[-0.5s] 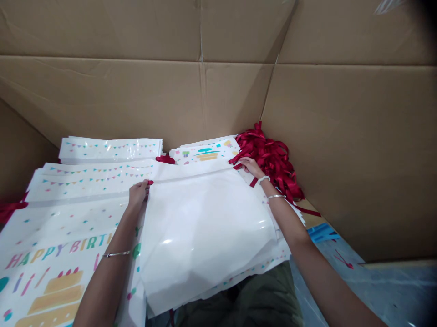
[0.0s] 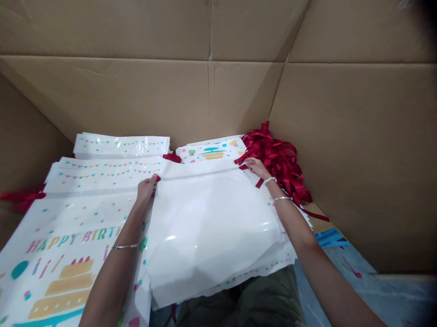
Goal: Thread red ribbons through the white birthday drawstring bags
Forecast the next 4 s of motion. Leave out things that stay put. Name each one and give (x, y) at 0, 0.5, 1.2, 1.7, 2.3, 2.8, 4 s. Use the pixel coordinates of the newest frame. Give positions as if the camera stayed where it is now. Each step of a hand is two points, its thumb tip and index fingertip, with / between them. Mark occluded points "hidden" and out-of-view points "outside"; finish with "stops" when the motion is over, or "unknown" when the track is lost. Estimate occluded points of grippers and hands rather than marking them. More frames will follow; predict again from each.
thin metal threading rod: hidden hidden hidden hidden (257, 146) hidden (207, 166)
red satin ribbon: (158, 179) (157, 179) hidden hidden (246, 154) (238, 158) (238, 158)
left hand: (159, 176)/(159, 182) (167, 182)/(159, 181) (167, 182)/(159, 180) (167, 182)/(159, 180) (167, 182)/(159, 181) (161, 178)/(159, 182) (164, 180)/(159, 181)
right hand: (244, 161)/(244, 162) (248, 164)/(247, 160) (255, 159)/(253, 155) (246, 169)/(245, 166) (277, 136)/(280, 135) unknown

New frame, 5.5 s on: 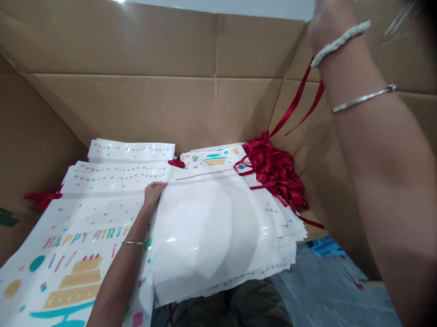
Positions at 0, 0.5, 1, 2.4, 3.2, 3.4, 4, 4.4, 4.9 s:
thin metal threading rod: (208, 173) hidden hidden hidden hidden (210, 173) (192, 169) (203, 194) (200, 204)
red satin ribbon: hidden (199, 201) (151, 173) (131, 189) (131, 190) (130, 191) (120, 191) stops
left hand: (168, 184)/(163, 185) (180, 174)/(183, 176) (107, 165)/(102, 168) (199, 169)/(200, 181) (181, 180)/(179, 178) (178, 175)/(177, 177) (155, 172)/(152, 175) (164, 175)/(163, 180) (166, 175)/(167, 179)

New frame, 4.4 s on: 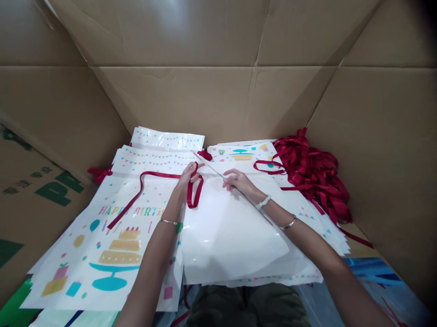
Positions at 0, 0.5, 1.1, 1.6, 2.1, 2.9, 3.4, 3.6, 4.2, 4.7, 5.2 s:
white birthday drawstring bag: (238, 225) (238, 225) (238, 225) (238, 225) (238, 225) (238, 225) (238, 225) (238, 225) (238, 225) (241, 225) (267, 229)
thin metal threading rod: (234, 187) (228, 196) (227, 198) (229, 198) (230, 196) hidden hidden hidden (231, 197) (229, 198) (159, 175)
red satin ribbon: (157, 174) (158, 174) (157, 173) (157, 174) (159, 173) (159, 173) (159, 173) (160, 174) (161, 174) (162, 174) (175, 182)
left hand: (197, 163)/(195, 168) (199, 163)/(198, 168) (193, 162)/(191, 167) (191, 161)/(189, 169) (192, 160)/(189, 168) (192, 161)/(190, 170) (190, 161)/(187, 166) (190, 161)/(189, 161) (189, 158)/(193, 161) (188, 160)/(189, 158) (176, 124)/(175, 122)
right hand: (223, 178)/(226, 176) (213, 181)/(209, 181) (213, 184)/(208, 186) stops

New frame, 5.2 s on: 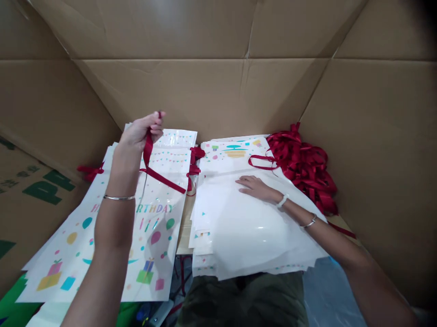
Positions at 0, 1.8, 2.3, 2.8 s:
thin metal threading rod: (147, 173) (149, 190) (159, 197) (166, 194)
red satin ribbon: (164, 180) (156, 178) stops
left hand: (162, 121)/(162, 119) (214, 181)/(206, 179) (204, 177)/(198, 180) (203, 181)/(196, 183)
right hand: (239, 189)/(235, 182) (215, 181)/(212, 177) stops

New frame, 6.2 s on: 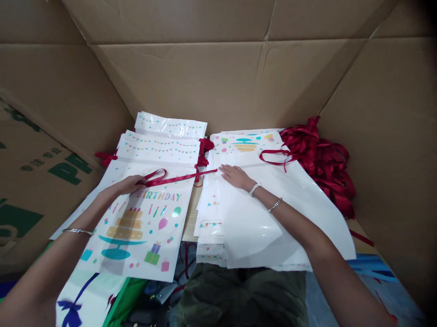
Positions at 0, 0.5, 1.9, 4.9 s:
white birthday drawstring bag: (276, 214) (271, 214) (254, 216) (246, 209)
red satin ribbon: (167, 180) (176, 176) (181, 177) (199, 153)
left hand: (146, 188)/(146, 187) (158, 181)/(157, 181) (207, 170)/(201, 172) (211, 156)/(208, 158)
right hand: (223, 175)/(219, 168) (218, 176)/(215, 169) (208, 177)/(205, 168) (252, 154)/(250, 156)

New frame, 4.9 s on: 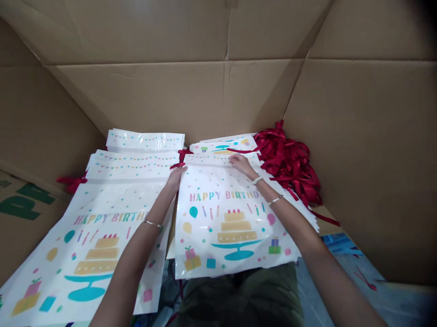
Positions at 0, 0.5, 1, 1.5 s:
red satin ribbon: (178, 165) (169, 165) (166, 168) (166, 171)
left hand: (190, 167)/(188, 169) (177, 167)/(175, 167) (170, 170)/(168, 170) (170, 173)/(168, 173)
right hand: (229, 161)/(228, 163) (247, 175)/(246, 169) (244, 176)/(243, 170) (244, 176)/(243, 170)

